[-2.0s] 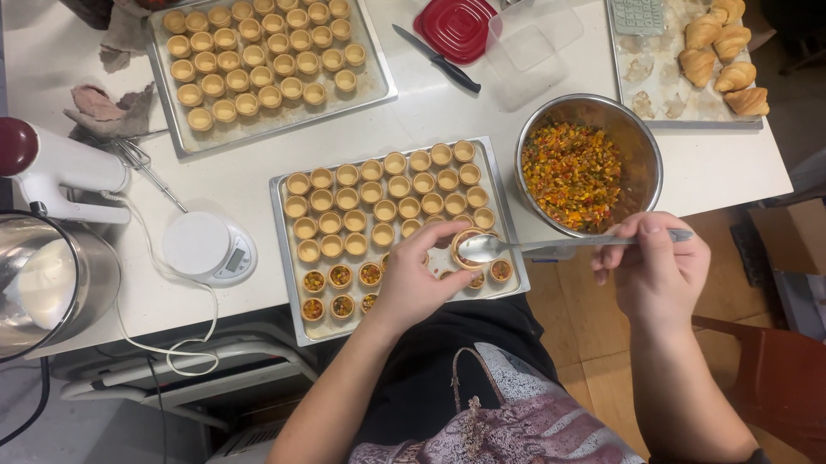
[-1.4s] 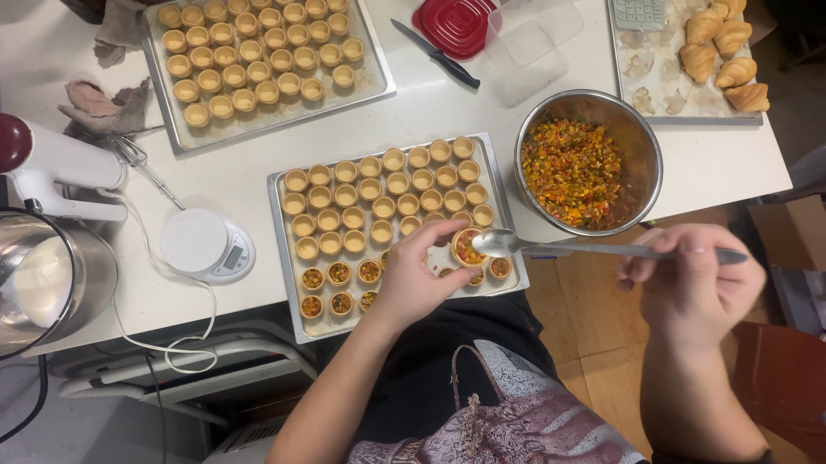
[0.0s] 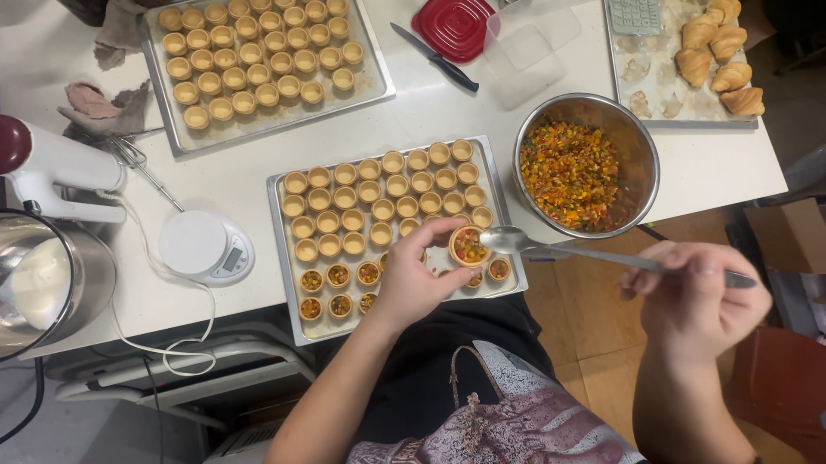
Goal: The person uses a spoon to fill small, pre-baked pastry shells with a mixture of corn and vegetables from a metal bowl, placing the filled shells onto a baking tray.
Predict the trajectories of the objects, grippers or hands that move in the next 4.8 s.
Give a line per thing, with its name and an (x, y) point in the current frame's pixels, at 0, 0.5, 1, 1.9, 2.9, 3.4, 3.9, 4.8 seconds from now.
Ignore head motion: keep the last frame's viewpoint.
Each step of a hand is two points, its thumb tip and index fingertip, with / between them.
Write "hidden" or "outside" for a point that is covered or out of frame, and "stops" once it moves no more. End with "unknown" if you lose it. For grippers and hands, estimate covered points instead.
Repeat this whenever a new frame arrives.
long metal spoon: (617, 259) (589, 248) (581, 254) (587, 252) (607, 266) (610, 264) (615, 267) (630, 263)
small pastry shell: (470, 246) (474, 250) (475, 252) (481, 260) (457, 254) (440, 250) stops
left hand: (473, 271)/(464, 223) (477, 273)/(469, 226) (480, 277)/(470, 228) (483, 285)/(475, 237) (464, 276)/(453, 230) (442, 267)/(439, 236) (428, 260)/(438, 234) (439, 266)/(439, 236)
right hand: (710, 261)/(668, 272) (675, 236)/(643, 254) (663, 240)/(633, 256) (670, 237)/(638, 257) (693, 256)/(657, 269) (688, 254)/(659, 272) (694, 259)/(662, 274) (713, 257)/(681, 277)

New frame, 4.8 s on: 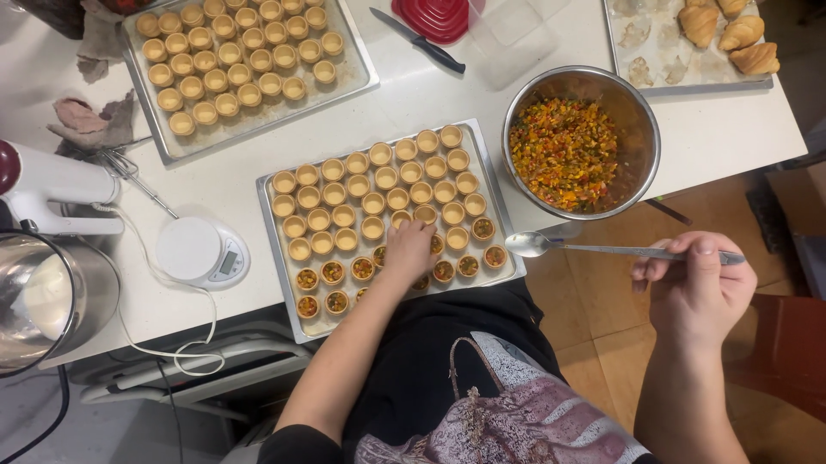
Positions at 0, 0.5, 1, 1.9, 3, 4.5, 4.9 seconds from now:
long metal spoon: (622, 251) (641, 229) (624, 180) (599, 182) (616, 172) (569, 195) (569, 215)
small pastry shell: (457, 237) (457, 237) (453, 239) (461, 263) (491, 221) (497, 226) (485, 223)
left hand: (435, 259)/(433, 228) (456, 254)/(454, 225) (460, 255)/(450, 223) (470, 284)/(459, 247) (498, 242)/(487, 203) (506, 249)/(496, 202) (494, 248)/(487, 200)
right hand: (708, 242)/(675, 264) (728, 230)/(693, 250) (671, 182)/(653, 182) (628, 173)/(617, 175) (668, 168)/(642, 174) (586, 156)/(580, 174) (593, 199)/(589, 204)

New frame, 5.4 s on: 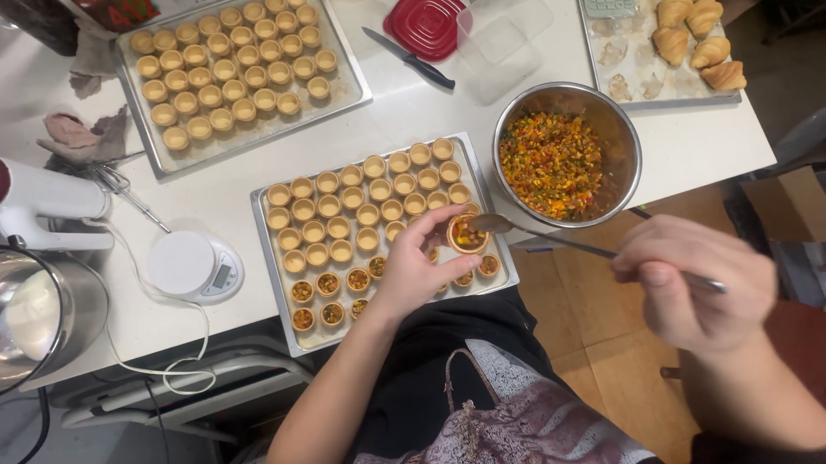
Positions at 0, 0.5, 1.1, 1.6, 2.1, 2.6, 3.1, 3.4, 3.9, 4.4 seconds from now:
long metal spoon: (594, 250) (578, 257) (559, 264) (550, 244) (556, 235) (570, 232) (573, 228) (558, 233) stops
small pastry shell: (467, 233) (460, 240) (454, 245) (455, 248) (455, 248) (457, 252) (455, 249) stops
left hand: (477, 261)/(467, 208) (471, 265)/(458, 216) (464, 270)/(450, 222) (466, 273)/(453, 223) (464, 274)/(450, 224) (467, 279)/(454, 229) (467, 277)/(452, 224) (456, 273)/(443, 223) stops
right hand: (644, 257)/(629, 255) (648, 272)/(619, 260) (615, 289)/(596, 273) (629, 231)/(601, 249) (635, 214)/(610, 234) (647, 206)/(624, 234) (654, 205)/(629, 234) (639, 214)/(612, 236) (645, 220)/(619, 245) (646, 217)/(620, 239)

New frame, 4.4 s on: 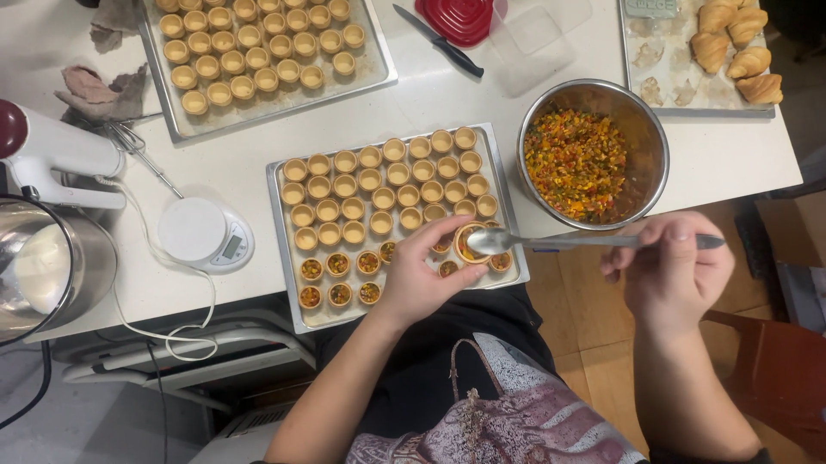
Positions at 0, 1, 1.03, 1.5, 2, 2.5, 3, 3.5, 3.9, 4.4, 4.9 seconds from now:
long metal spoon: (594, 240) (593, 235) (592, 235) (591, 237) (608, 249) (604, 246) (603, 171) (592, 184) (607, 187) (613, 235) (608, 282)
small pastry shell: (474, 244) (483, 249) (483, 249) (475, 247) (458, 242) (472, 250) (468, 247) (471, 243) (475, 242) (491, 233) (491, 230)
left hand: (484, 271)/(469, 217) (490, 277)/(480, 223) (490, 277)/(480, 224) (485, 275)/(474, 225) (470, 263)/(460, 222) (478, 270)/(473, 231) (474, 267)/(468, 223) (478, 263)/(470, 220) (482, 264)/(474, 219) (499, 255)/(488, 207) (500, 256)/(485, 201)
right hand: (686, 227)/(654, 247) (685, 213)/(654, 239) (683, 212)/(653, 238) (676, 208)/(646, 232) (689, 228)/(661, 250) (685, 233)/(660, 249) (630, 165)/(617, 165) (630, 172)/(612, 179) (659, 179)/(634, 185) (697, 238)/(660, 243) (668, 326)/(648, 301)

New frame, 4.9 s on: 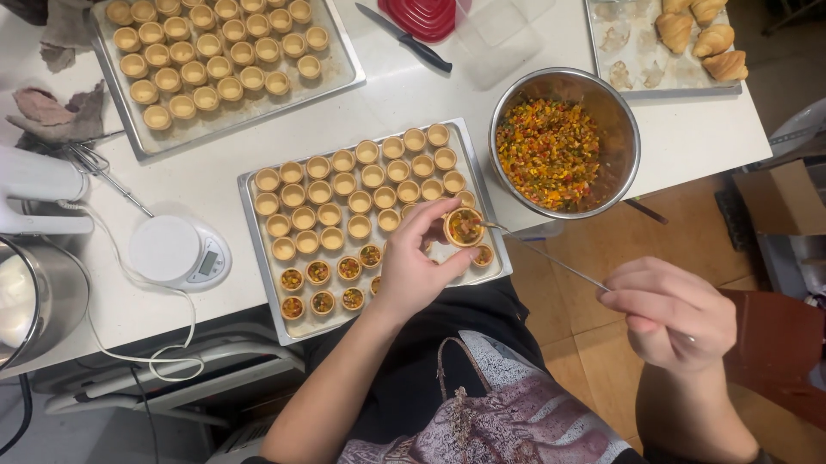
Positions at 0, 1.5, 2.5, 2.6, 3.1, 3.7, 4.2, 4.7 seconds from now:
long metal spoon: (578, 273) (612, 243) (612, 241) (599, 237) (612, 242) (587, 255) (592, 256) (602, 257)
small pastry shell: (465, 227) (464, 241) (468, 244) (467, 244) (466, 245) stops
left hand: (475, 252)/(457, 198) (474, 267)/(461, 213) (478, 268)/(467, 220) (477, 269)/(467, 220) (476, 270)/(466, 219) (478, 270)/(471, 221) (477, 275)/(474, 224) (475, 277)/(465, 219)
right hand: (636, 315)/(618, 290) (709, 238)/(666, 255) (701, 225)/(661, 245) (692, 222)/(655, 243) (709, 235)/(666, 252) (668, 248)/(633, 257) (667, 246)/(635, 257) (696, 256)/(652, 265)

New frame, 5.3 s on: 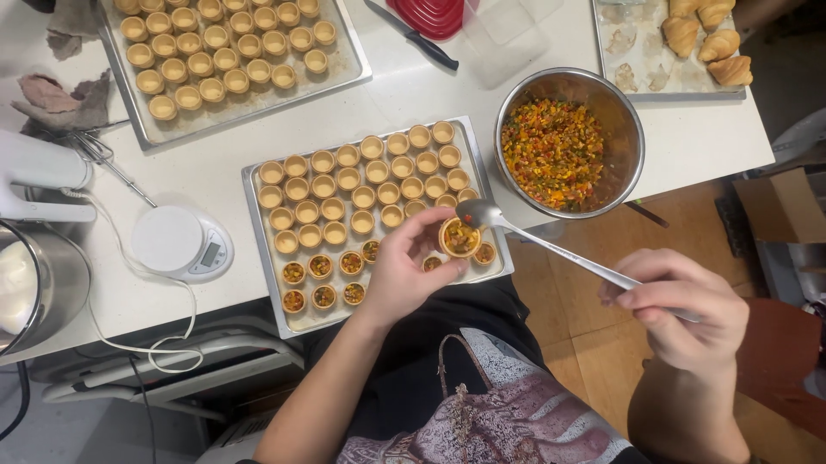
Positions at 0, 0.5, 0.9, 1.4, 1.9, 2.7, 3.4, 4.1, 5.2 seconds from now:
long metal spoon: (578, 260) (547, 260) (514, 274) (552, 294) (553, 297) (585, 230) (594, 232) (638, 194) (595, 182)
small pastry shell: (460, 237) (450, 228) (438, 219) (425, 222) (442, 230) (434, 241) (447, 235) (442, 237) hidden
small pastry shell: (414, 209) (414, 209) (414, 209) (414, 209) (414, 209) (414, 209) (414, 209) (423, 213) (481, 232)
left hand: (464, 264)/(455, 214) (454, 256)/(445, 203) (443, 250)/(432, 198) (432, 248)/(416, 199) (453, 259)/(436, 207) (446, 255)/(432, 218) (447, 249)/(452, 218) (408, 212)/(401, 210) (441, 231)/(462, 228)
right hand: (637, 312)/(624, 293) (597, 303)/(589, 279) (567, 318)/(559, 302) (618, 334)/(612, 317) (627, 338)/(609, 319) (629, 260)/(624, 255) (640, 261)/(636, 258) (675, 201)/(664, 197) (615, 178)/(602, 178)

